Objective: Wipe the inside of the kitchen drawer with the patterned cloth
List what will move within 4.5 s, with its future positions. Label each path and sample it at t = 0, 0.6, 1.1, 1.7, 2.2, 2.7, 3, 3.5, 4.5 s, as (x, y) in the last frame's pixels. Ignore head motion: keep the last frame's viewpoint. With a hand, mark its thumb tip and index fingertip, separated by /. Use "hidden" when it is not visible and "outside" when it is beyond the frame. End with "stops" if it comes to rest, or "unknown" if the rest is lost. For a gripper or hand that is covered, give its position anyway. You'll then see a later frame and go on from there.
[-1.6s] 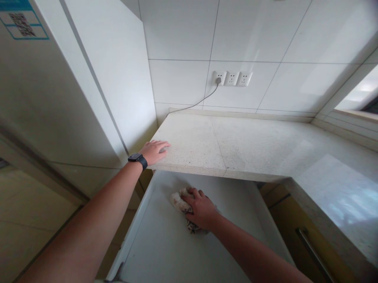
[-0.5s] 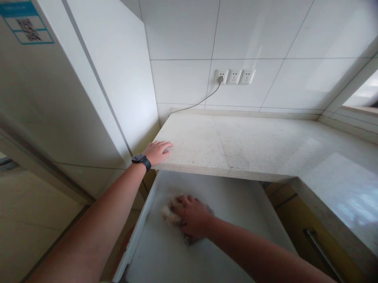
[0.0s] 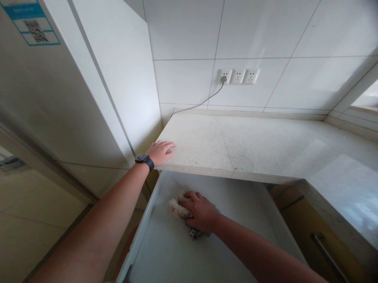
patterned cloth: (188, 215) (191, 222) stops
right hand: (188, 225)/(178, 204) (189, 233)/(180, 210) (189, 232)/(180, 209) (189, 233)/(180, 209) (189, 232)/(180, 208) (189, 232)/(180, 208) (189, 232)/(180, 208) (189, 232)/(180, 208) (187, 230)/(179, 207)

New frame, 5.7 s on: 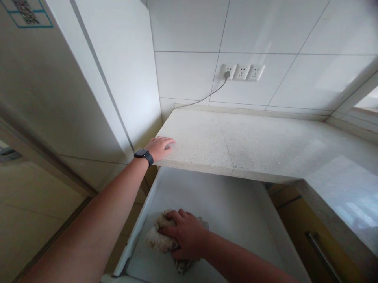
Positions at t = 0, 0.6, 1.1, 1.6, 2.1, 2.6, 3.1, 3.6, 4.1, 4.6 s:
patterned cloth: (171, 239) (171, 239) (172, 238) (171, 238) (171, 238) (172, 239) (184, 195) (174, 224) stops
right hand: (171, 260)/(159, 231) (171, 260)/(159, 231) (172, 260)/(159, 230) (172, 259)/(159, 231) (172, 259)/(159, 230) (172, 259)/(159, 230) (182, 203)/(177, 187) (173, 240)/(162, 217) stops

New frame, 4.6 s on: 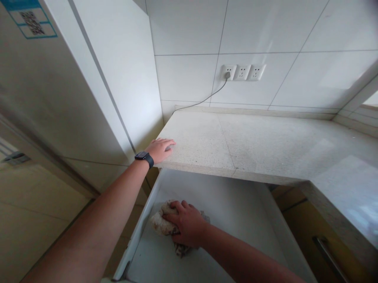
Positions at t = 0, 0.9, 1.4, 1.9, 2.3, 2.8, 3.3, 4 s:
patterned cloth: (173, 226) (172, 226) (172, 224) (172, 224) (172, 223) (172, 223) (172, 224) (172, 235)
right hand: (173, 241)/(163, 217) (172, 241)/(162, 216) (171, 239)/(163, 214) (171, 239)/(162, 214) (171, 237)/(163, 213) (171, 236)/(163, 212) (171, 237)/(163, 212) (171, 256)/(157, 230)

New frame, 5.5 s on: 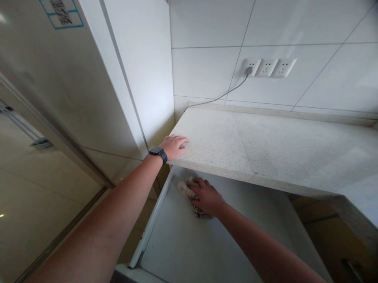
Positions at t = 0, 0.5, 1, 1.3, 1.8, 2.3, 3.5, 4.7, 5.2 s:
patterned cloth: (195, 197) (193, 199) (190, 197) (190, 196) (190, 192) (190, 190) (190, 189) (199, 214) (207, 232)
left hand: (185, 147)/(190, 142) (185, 147)/(190, 142) (185, 147)/(190, 142) (185, 147)/(190, 142) (185, 147)/(190, 142) (185, 147)/(190, 142) (185, 147)/(190, 142) (185, 147)/(190, 142) (206, 186)/(214, 176)
right hand: (194, 200)/(189, 185) (193, 204)/(187, 189) (189, 202)/(185, 185) (189, 201)/(186, 183) (189, 197)/(186, 181) (188, 194)/(186, 178) (188, 194)/(187, 178) (197, 225)/(191, 201) (208, 250)/(195, 222)

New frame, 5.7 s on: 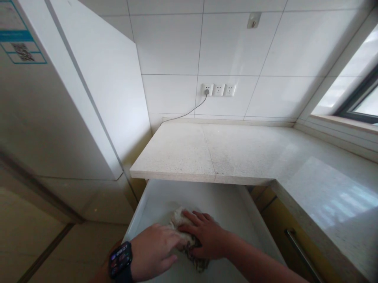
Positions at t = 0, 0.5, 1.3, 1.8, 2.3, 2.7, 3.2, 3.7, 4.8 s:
patterned cloth: (186, 237) (163, 264) (178, 223) (173, 212) (163, 200) (150, 256) (162, 241) (170, 210) (176, 245)
right hand: (194, 257)/(179, 229) outside/(156, 262) (178, 240)/(170, 218) (174, 225)/(168, 207) (162, 208)/(160, 193) (159, 276)/(144, 268) (168, 255)/(157, 234) (169, 229)/(166, 208) (183, 263)/(168, 239)

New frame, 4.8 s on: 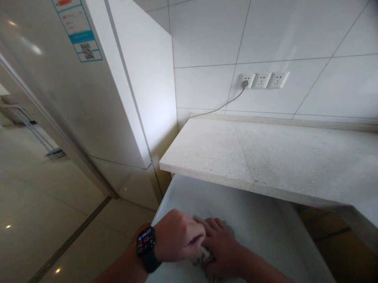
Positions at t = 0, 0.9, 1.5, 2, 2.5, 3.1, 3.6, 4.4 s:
patterned cloth: (201, 248) (192, 258) (217, 265) (240, 252) (237, 202) (262, 222) outside (282, 268)
left hand: (200, 241)/(198, 241) (194, 227)/(201, 220) outside/(223, 253) outside/(259, 260) (253, 210)/(248, 194) (269, 237)/(273, 218) outside outside/(306, 277)
right hand: (208, 270)/(193, 239) (206, 282)/(189, 247) (347, 275)/(322, 257) (327, 272)/(304, 251) outside/(308, 268) outside/(309, 264) outside/(311, 265) outside/(306, 254)

